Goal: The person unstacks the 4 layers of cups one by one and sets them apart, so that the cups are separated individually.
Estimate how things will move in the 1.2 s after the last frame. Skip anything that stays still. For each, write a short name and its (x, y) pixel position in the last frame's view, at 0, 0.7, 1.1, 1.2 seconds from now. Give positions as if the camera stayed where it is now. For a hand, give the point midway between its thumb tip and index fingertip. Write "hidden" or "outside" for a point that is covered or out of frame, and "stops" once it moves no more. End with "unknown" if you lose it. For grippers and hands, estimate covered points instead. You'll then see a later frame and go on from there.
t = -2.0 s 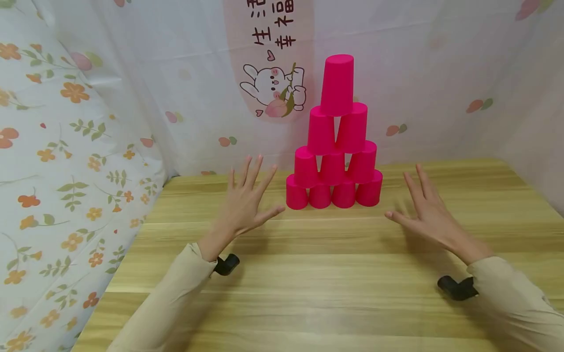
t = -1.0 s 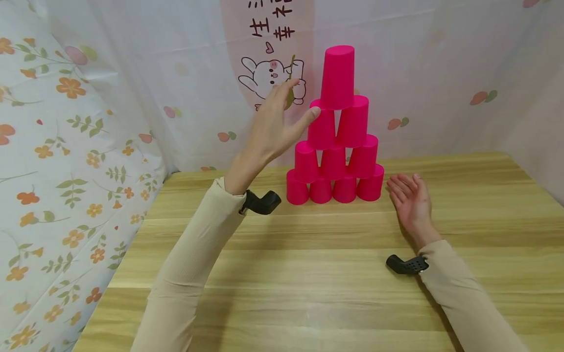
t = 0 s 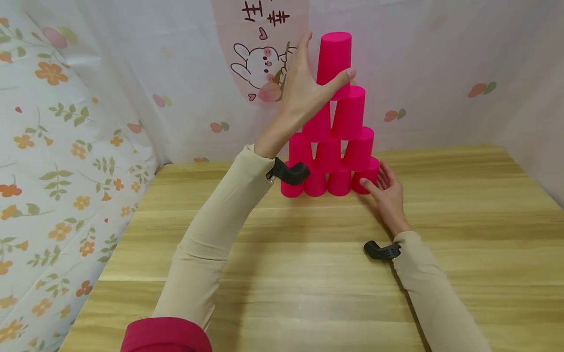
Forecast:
pink plastic cup: (334, 63) (338, 62) (329, 47) (322, 47)
left hand: (331, 49) (343, 55) (335, 42) (327, 43)

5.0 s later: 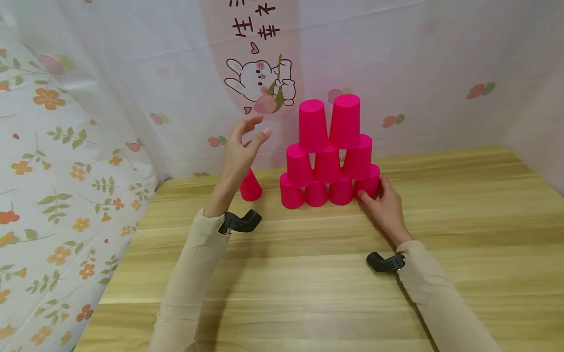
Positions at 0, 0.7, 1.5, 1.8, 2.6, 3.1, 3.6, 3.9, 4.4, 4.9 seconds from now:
pink plastic cup: (313, 125) (313, 126) (295, 121) (264, 130) (205, 153) (203, 169) (215, 187) (217, 186) (227, 184) (233, 183)
left hand: (270, 123) (311, 112) (299, 115) (267, 126) (208, 145) (205, 164) (214, 184) (218, 185) (231, 186) (236, 185)

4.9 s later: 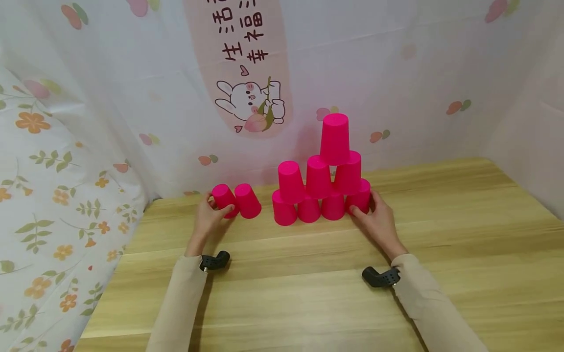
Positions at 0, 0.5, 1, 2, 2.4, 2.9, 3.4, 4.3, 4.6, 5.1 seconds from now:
pink plastic cup: (335, 139) (335, 139) (335, 139) (335, 139) (334, 138) (310, 126) (271, 137) (187, 189) (187, 199) (198, 203)
left hand: (228, 201) (229, 201) (225, 200) (318, 126) (338, 125) (311, 114) (268, 124) (182, 181) (184, 194) (195, 197)

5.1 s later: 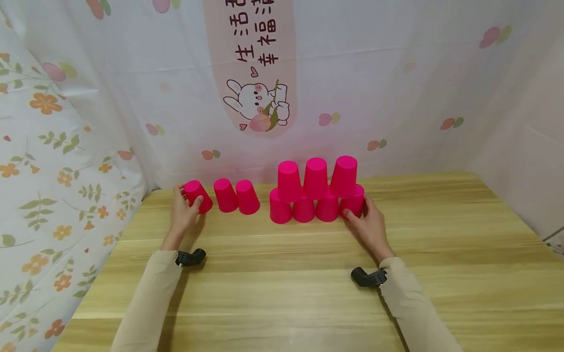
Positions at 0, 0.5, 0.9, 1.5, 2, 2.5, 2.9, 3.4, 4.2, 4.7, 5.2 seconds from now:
pink plastic cup: (197, 197) (204, 197) (204, 197) (210, 198) stops
pink plastic cup: (289, 181) (289, 181) (289, 181) (289, 181) (289, 181) (290, 181) (289, 177) (255, 181) (189, 195) (172, 211) (181, 204)
left hand: (196, 190) (203, 193) (204, 195) (196, 166) (286, 174) (289, 175) (286, 172) (250, 176) (183, 191) (168, 203) (180, 200)

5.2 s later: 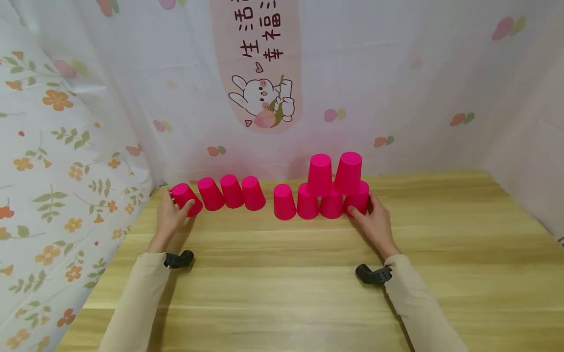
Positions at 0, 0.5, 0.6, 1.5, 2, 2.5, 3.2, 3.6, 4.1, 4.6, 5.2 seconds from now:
pink plastic cup: (186, 199) (190, 194) (191, 195) (196, 188) stops
pink plastic cup: (320, 174) (320, 174) (320, 174) (320, 174) (320, 174) (318, 174) (265, 161) (223, 173) (191, 189) (178, 208) (182, 210)
left hand: (186, 196) (190, 193) (190, 193) (211, 173) (307, 163) (322, 163) (265, 152) (218, 163) (188, 180) (173, 198) (175, 203)

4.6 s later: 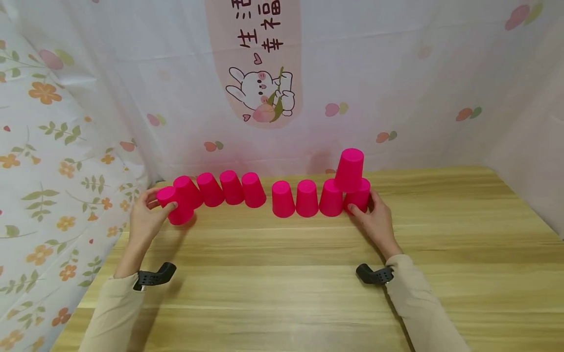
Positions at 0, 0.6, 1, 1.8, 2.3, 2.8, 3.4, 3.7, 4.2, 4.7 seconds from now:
pink plastic cup: (350, 170) (350, 170) (350, 170) (350, 170) (350, 170) (349, 168) (332, 159) (299, 158) (269, 163) (218, 181)
left hand: (169, 195) (172, 200) (175, 200) (227, 171) (328, 158) (352, 157) (337, 153) (307, 151) (268, 154) (218, 170)

